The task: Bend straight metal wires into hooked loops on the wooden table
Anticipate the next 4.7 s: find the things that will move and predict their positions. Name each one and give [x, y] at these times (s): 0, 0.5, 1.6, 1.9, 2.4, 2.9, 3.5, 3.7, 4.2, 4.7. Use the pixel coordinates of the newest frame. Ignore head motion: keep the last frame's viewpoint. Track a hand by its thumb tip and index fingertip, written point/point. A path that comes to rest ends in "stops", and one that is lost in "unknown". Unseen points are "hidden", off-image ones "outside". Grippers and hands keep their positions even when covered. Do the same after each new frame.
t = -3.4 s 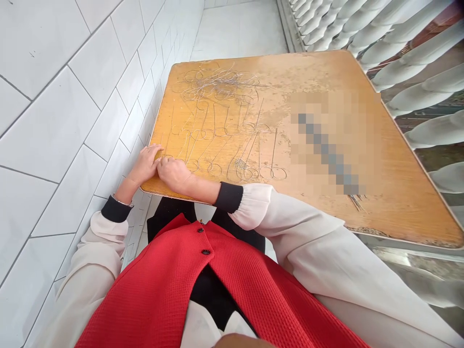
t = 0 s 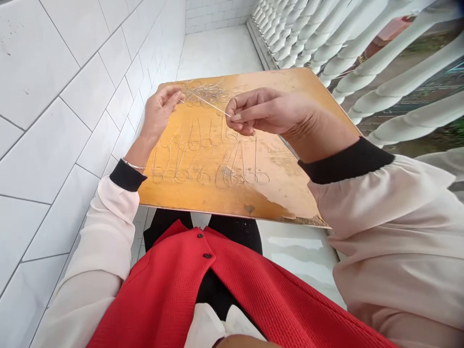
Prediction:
thin metal wire: [209, 103] [221, 128] [228, 175] [229, 170] [229, 174] [221, 182] [221, 184] [230, 168] [227, 170] [224, 170]
left hand: [179, 94]/[182, 87] [174, 125]/[185, 138] [217, 193]/[219, 202] [218, 200]/[219, 205] [221, 207]/[222, 207] [213, 198]/[217, 200] [219, 192]/[221, 192] [220, 196]/[223, 196] [213, 196]/[217, 196] [218, 189]/[223, 184]
right hand: [222, 122]/[232, 119] [261, 132]/[254, 137] [239, 146]/[228, 157] [242, 134]/[235, 150] [235, 134]/[232, 146] [220, 168]/[220, 174] [216, 173]/[220, 181] [221, 165]/[226, 174] [229, 152]/[229, 158] [218, 153]/[228, 161]

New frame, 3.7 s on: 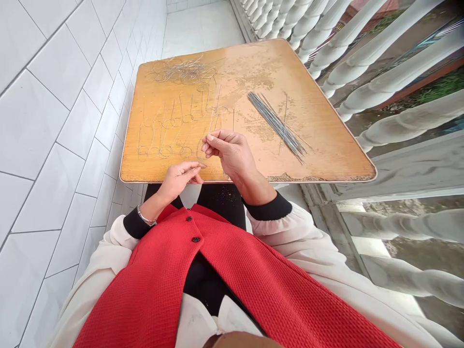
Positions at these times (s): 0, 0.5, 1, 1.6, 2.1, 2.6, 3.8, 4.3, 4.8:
thin metal wire: [208, 138] [206, 140] [203, 141] [203, 146] [200, 145] [200, 143] [199, 141] [188, 135] [166, 125]
left hand: [202, 167]/[205, 167] [196, 169]/[200, 168] [200, 161]/[204, 156] [200, 161]/[202, 157] [200, 165]/[199, 164] [199, 152]/[202, 151] [190, 154]/[195, 153] [185, 148]/[191, 151] [169, 132]/[174, 130]
right hand: [199, 135]/[205, 145] [203, 119]/[205, 128] [195, 123]/[206, 131] [196, 124]/[205, 130] [194, 125]/[202, 131] [188, 126]/[198, 132] [188, 117]/[198, 124] [182, 111]/[195, 118] [181, 146]/[185, 137]

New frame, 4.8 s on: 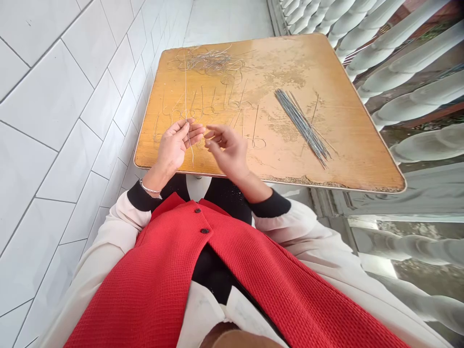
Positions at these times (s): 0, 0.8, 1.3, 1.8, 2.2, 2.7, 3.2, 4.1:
thin metal wire: [186, 112] [179, 106] [177, 105] [173, 105] [175, 106] [176, 127] [192, 137] [192, 131]
left hand: [189, 120]/[194, 118] [180, 118]/[187, 112] [178, 116]/[183, 116] [176, 117]/[180, 117] [178, 120]/[183, 116] [177, 122]/[179, 123] [192, 133]/[194, 135] [199, 142]/[197, 151]
right hand: [200, 136]/[205, 126] [183, 154]/[188, 154] [184, 157]/[186, 157] [185, 158]/[185, 147] [187, 150]/[183, 147] [196, 151]/[195, 152] [211, 136]/[207, 138] [204, 138]/[199, 149]

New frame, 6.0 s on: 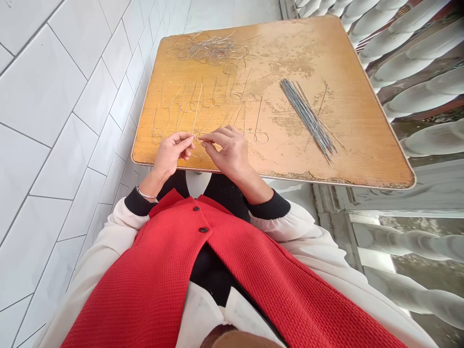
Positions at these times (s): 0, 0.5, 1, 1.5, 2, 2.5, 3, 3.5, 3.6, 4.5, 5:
thin metal wire: [195, 121] [194, 122] [187, 118] [185, 121] [186, 123] [193, 117] [180, 123] [182, 124] [182, 124] [186, 129] [182, 121]
left hand: [193, 138]/[194, 139] [190, 140]/[194, 135] [189, 136]/[191, 132] [189, 135]/[189, 132] [191, 137]/[189, 129] [194, 136]/[191, 145] [193, 136]/[189, 137] [198, 135]/[190, 145] [198, 136]/[191, 146] [194, 133]/[189, 144] [191, 134]/[192, 131]
right hand: [203, 141]/[197, 142] [197, 134]/[190, 139] [196, 138]/[195, 137] [198, 136]/[198, 140] [202, 132]/[195, 137] [202, 134]/[197, 140] [202, 136]/[201, 136] [203, 138]/[198, 142] stops

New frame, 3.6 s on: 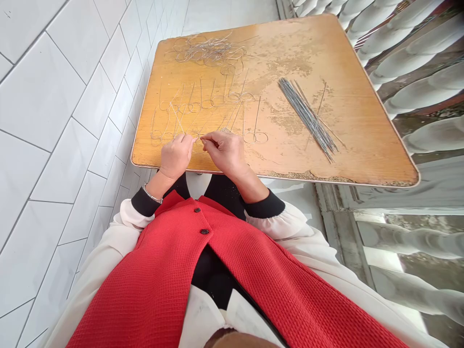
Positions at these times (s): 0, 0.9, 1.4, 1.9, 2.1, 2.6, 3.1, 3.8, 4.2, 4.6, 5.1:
thin metal wire: [181, 126] [185, 131] [181, 123] [187, 121] [187, 118] [187, 122] [191, 127] [191, 133] [187, 129] [187, 133] [188, 133]
left hand: [196, 138]/[190, 147] [193, 134]/[188, 145] [190, 135]/[190, 133] [192, 133]/[197, 131] [192, 135]/[199, 131] [190, 133]/[194, 116] [190, 145]/[195, 144] [190, 145]/[197, 143] [189, 142]/[191, 145] [190, 149]/[191, 151] [190, 149]/[190, 155]
right hand: [202, 140]/[198, 144] [200, 142]/[196, 147] [199, 141]/[197, 143] [204, 141]/[194, 143] [203, 142]/[192, 145] [198, 144]/[191, 147] [201, 141]/[195, 140] [200, 144]/[192, 146] [199, 138]/[197, 140] [200, 143]/[196, 146] [200, 147]/[193, 153]

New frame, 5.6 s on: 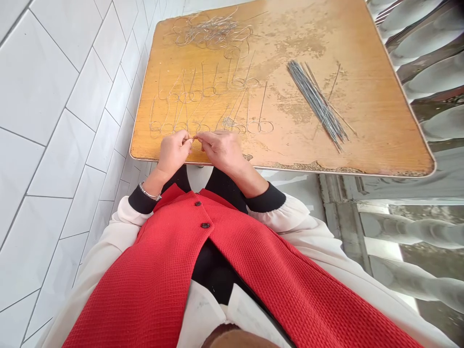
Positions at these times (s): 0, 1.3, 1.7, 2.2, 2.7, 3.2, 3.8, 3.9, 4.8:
thin metal wire: [187, 124] [186, 126] [186, 124] [182, 125] [177, 121] [178, 119] [183, 117] stops
left hand: [189, 141]/[188, 146] [188, 137]/[187, 143] [188, 138]/[187, 143] [186, 133]/[184, 140] [190, 133]/[190, 135] [191, 119]/[191, 134] [192, 121]/[191, 137] stops
right hand: [199, 138]/[192, 141] [200, 136]/[195, 139] [200, 133]/[196, 137] [196, 134]/[196, 127] [199, 133]/[198, 133] [198, 135]/[197, 136] [194, 151]/[187, 134] [194, 151]/[187, 134] [194, 146]/[194, 144]

